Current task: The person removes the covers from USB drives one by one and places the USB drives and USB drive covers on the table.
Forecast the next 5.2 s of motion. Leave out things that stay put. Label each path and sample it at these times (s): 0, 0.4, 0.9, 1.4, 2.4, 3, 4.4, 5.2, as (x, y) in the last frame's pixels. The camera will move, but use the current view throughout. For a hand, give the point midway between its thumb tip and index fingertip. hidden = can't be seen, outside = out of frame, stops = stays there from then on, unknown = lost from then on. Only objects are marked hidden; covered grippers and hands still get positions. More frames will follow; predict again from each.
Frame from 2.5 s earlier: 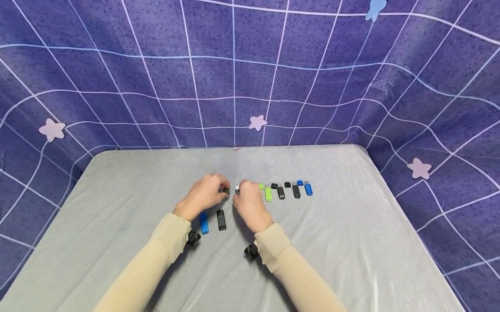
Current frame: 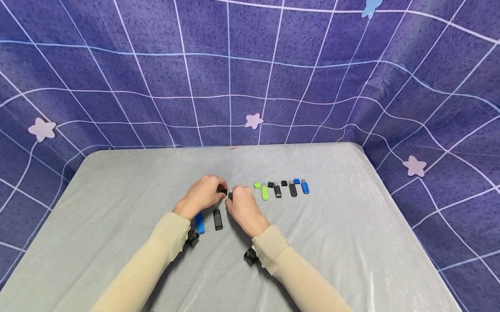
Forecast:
black USB drive: (218, 221) (218, 221) (218, 221) (218, 221) (218, 221) (218, 221) (215, 219) (231, 216)
left hand: (220, 193) (221, 193) (221, 193) (221, 194) (216, 199) (208, 212) (183, 224) (190, 222)
right hand: (226, 202) (225, 202) (224, 202) (225, 201) (240, 201) (238, 216) (207, 218) (225, 219)

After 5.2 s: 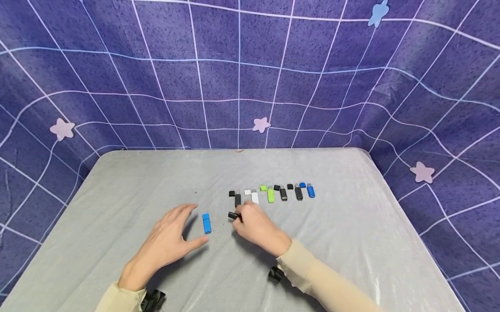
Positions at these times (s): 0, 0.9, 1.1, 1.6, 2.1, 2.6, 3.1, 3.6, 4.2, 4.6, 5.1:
black USB drive: (237, 217) (262, 221) (261, 223) (263, 225) (262, 230) (260, 234) (256, 234) stops
black USB drive cover: (231, 215) (251, 221) (249, 223) (252, 225) (252, 229) (251, 234) (250, 233) (246, 232) stops
left hand: (197, 220) (241, 221) (248, 222) (252, 228) (249, 236) (248, 240) (248, 239) (248, 236) (243, 239) stops
right hand: (232, 220) (252, 221) (252, 223) (250, 227) (244, 234) (242, 238) (242, 236) stops

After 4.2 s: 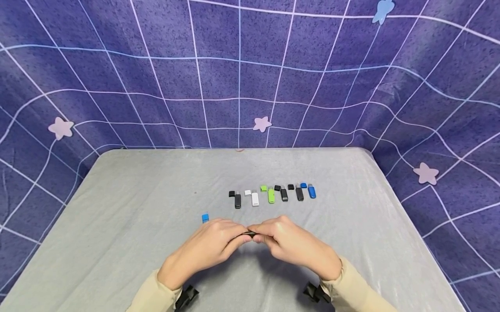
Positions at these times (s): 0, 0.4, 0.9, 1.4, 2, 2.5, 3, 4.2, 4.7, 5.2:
black USB drive cover: (247, 233) (247, 234) (245, 232) (241, 233) (242, 234) (245, 232) (245, 235) (243, 235) (244, 234) (231, 227)
left hand: (242, 241) (244, 241) (243, 239) (244, 237) (246, 237) (246, 234) (242, 239) (242, 240) (240, 241) (225, 237)
right hand: (243, 235) (244, 237) (242, 235) (243, 233) (244, 236) (244, 233) (244, 235) (243, 239) (242, 240) (257, 234)

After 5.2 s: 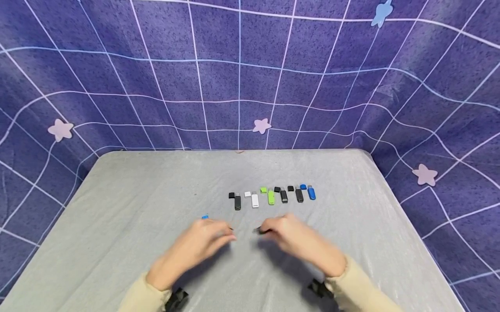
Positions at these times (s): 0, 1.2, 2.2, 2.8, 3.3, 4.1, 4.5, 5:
black USB drive: (263, 231) (274, 211) (264, 205) (252, 201) (240, 202) (226, 199) (224, 197) hidden
black USB drive cover: (231, 229) (215, 221) (214, 214) (213, 212) (208, 207) (206, 199) stops
left hand: (226, 239) (216, 220) (214, 214) (213, 212) (208, 210) (205, 204) stops
right hand: (257, 236) (264, 215) (258, 209) (243, 204) (231, 205) (219, 204) stops

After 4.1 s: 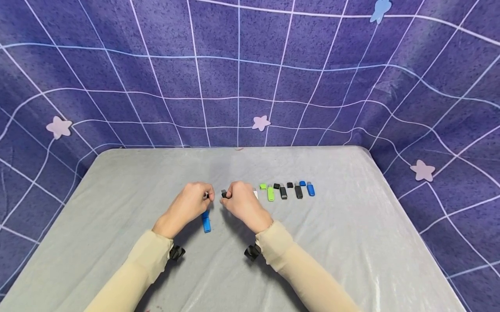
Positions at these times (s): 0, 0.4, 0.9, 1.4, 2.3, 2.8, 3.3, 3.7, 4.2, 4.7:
left hand: (205, 200) (205, 198) (205, 198) (205, 198) (210, 191) (211, 190) (212, 191) (209, 195) (209, 207) (205, 223)
right hand: (219, 201) (219, 200) (217, 200) (215, 201) (214, 200) (214, 200) (214, 203) (218, 213) (235, 224) (232, 229)

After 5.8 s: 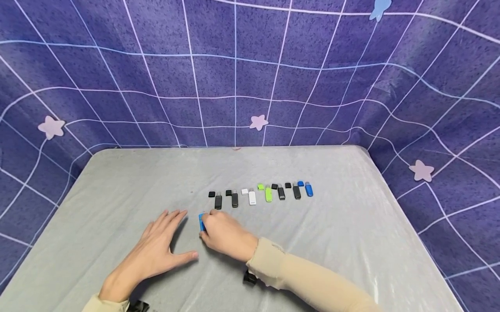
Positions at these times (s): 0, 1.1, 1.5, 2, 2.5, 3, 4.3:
light blue capped USB drive: (202, 223) (222, 229) (235, 230) (235, 229) (238, 229) stops
left hand: (187, 231) (200, 226) (213, 228) (225, 230) (229, 234) (232, 235) (234, 238)
right hand: (197, 229) (217, 234) (228, 232) (230, 231) (232, 231) (230, 232) (233, 238)

